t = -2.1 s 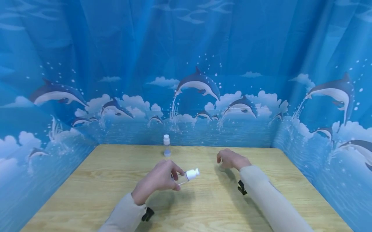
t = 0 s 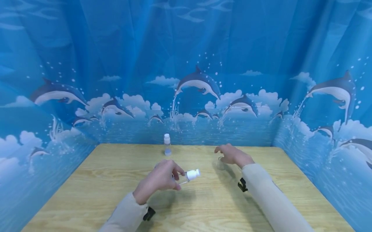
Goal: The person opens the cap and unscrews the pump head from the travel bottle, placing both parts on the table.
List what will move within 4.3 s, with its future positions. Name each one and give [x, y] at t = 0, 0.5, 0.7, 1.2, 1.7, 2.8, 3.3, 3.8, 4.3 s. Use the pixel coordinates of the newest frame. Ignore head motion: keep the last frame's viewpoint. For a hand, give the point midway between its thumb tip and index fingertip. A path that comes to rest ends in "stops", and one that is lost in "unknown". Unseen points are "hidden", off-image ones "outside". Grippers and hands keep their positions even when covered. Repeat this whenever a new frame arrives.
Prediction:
right hand: [217, 157] [207, 159] [202, 166] [197, 174] [191, 180] stops

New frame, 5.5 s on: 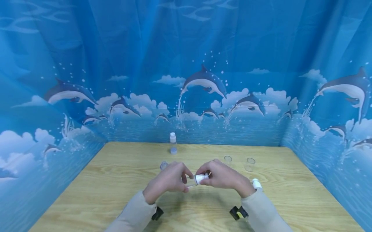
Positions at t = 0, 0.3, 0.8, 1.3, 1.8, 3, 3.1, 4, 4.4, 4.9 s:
right hand: [197, 180] [197, 179] [195, 176] [194, 173] [193, 174] [193, 171] [194, 171] [194, 174] stops

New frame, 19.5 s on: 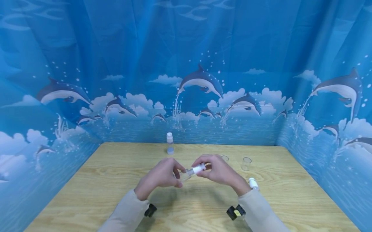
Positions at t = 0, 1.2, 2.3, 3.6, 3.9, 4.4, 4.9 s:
white pump head: [199, 168] [208, 160] [221, 167] [229, 178] [229, 180] [227, 183] [228, 185]
right hand: [194, 172] [202, 162] [216, 169] [222, 175] [222, 177] [221, 180] [221, 181]

